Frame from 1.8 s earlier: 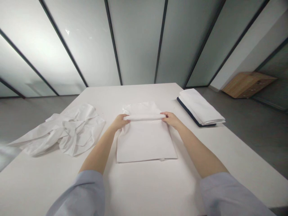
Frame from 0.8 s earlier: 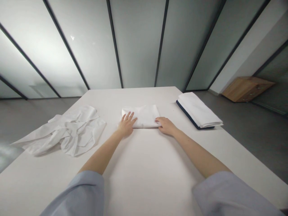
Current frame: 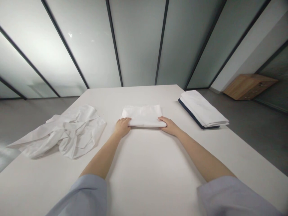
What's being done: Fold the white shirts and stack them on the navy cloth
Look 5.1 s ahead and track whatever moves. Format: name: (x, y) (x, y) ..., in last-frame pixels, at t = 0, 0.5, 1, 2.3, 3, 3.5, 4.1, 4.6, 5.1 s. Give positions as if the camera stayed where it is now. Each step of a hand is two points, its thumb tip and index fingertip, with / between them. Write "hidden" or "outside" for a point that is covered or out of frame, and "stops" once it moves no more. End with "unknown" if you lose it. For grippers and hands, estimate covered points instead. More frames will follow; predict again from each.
white shirt: (143, 116) (146, 116) (145, 116) (147, 121) (147, 122) (145, 125) (158, 123) (196, 112) (200, 105)
left hand: (128, 126)/(131, 119) (131, 125)/(127, 114) (128, 122)/(129, 121) (138, 124)/(136, 118) (125, 116)/(119, 112) (122, 115)/(119, 113) stops
right hand: (161, 128)/(157, 121) (166, 122)/(164, 122) (165, 122)/(162, 120) (158, 122)/(157, 119) (156, 123)/(157, 114) (143, 123)/(150, 119) (157, 120)/(164, 119) (198, 104)/(206, 108) (206, 97)/(209, 103)

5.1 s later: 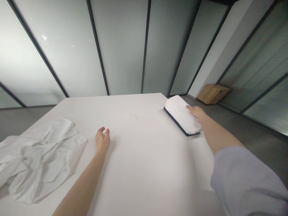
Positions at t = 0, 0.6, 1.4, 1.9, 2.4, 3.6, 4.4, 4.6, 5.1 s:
white long-sleeved shirt: (37, 157) (37, 157) (37, 157) (37, 157) (37, 157) (22, 163) (123, 137) (137, 141) (136, 144)
left hand: (107, 130)/(105, 128) (112, 132)/(109, 128) (117, 136)/(116, 134) (117, 137)/(116, 135) (117, 138)/(116, 135) (74, 142)/(65, 138) (130, 146)/(129, 136) (138, 148)/(140, 139) (123, 132)/(124, 134)
right hand: (186, 106)/(190, 110) (177, 109)/(176, 104) (146, 133)/(145, 130) (146, 133)/(144, 130) (146, 133)/(144, 130) (146, 132)/(144, 130) (148, 128)/(146, 126) (147, 130)/(146, 129) (147, 132)/(146, 130)

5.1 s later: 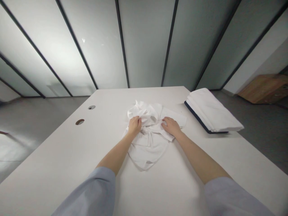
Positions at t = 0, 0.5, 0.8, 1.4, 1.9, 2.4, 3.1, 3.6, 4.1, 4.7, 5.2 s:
white long-sleeved shirt: (151, 131) (144, 129) (145, 129) (147, 132) (149, 133) (149, 132) (148, 131) (149, 132) (147, 135) (148, 132) (146, 138)
left hand: (140, 119)/(141, 121) (118, 114)/(118, 116) (133, 117)/(127, 109) (136, 122)/(136, 116) (133, 117)/(135, 119) (106, 115)/(101, 113) (136, 122)/(136, 118) (130, 123)/(130, 118) (128, 127)/(129, 122) (135, 123)/(130, 117) (134, 120)/(129, 117)

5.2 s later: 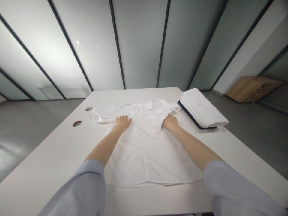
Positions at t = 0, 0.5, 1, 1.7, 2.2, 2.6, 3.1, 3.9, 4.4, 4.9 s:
left hand: (131, 120)/(127, 118) (121, 119)/(115, 115) (119, 116)/(116, 115) (134, 122)/(131, 117) (133, 116)/(130, 112) (136, 109)/(136, 109) (138, 111)/(133, 105) (138, 116)/(136, 116) (137, 124)/(136, 120) (136, 125)/(136, 120)
right hand: (163, 121)/(163, 119) (163, 122)/(164, 117) (163, 122)/(164, 117) (177, 114)/(176, 111) (171, 105)/(169, 104) (149, 108)/(148, 108) (148, 105)/(148, 101) (160, 117)/(163, 117) (166, 117)/(165, 118) (166, 117)/(165, 117)

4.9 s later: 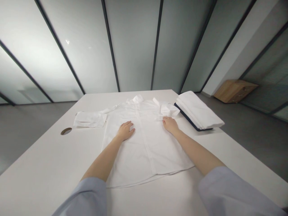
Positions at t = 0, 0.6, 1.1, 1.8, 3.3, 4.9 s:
left hand: (134, 129)/(133, 124) (134, 127)/(132, 122) (123, 122)/(124, 114) (121, 131)/(121, 126) (137, 130)/(134, 122) (108, 123)/(105, 120)
right hand: (163, 120)/(162, 120) (148, 130)/(146, 131) (163, 120)/(162, 122) (163, 120)/(161, 123) (161, 121)/(160, 124) (151, 132)/(148, 127)

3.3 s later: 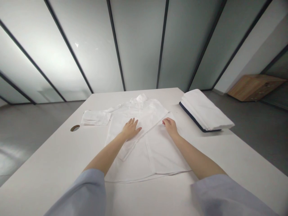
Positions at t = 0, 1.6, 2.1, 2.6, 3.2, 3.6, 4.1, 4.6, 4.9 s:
white long-sleeved shirt: (145, 134) (143, 135) (143, 135) (143, 135) (145, 136) (145, 136) (146, 136) (145, 141) (143, 141)
left hand: (140, 129)/(137, 121) (112, 122)/(110, 118) (100, 115)/(99, 116) (139, 117)/(140, 114) (128, 124)/(126, 120) (128, 125)/(126, 121) (127, 120)/(125, 119) (122, 108)/(120, 109) (115, 108)/(115, 109)
right hand: (163, 120)/(162, 123) (153, 131)/(151, 126) (153, 130)/(151, 126) (166, 116)/(159, 117) (162, 128)/(160, 127) (165, 126)/(165, 126) (168, 122)/(169, 127) stops

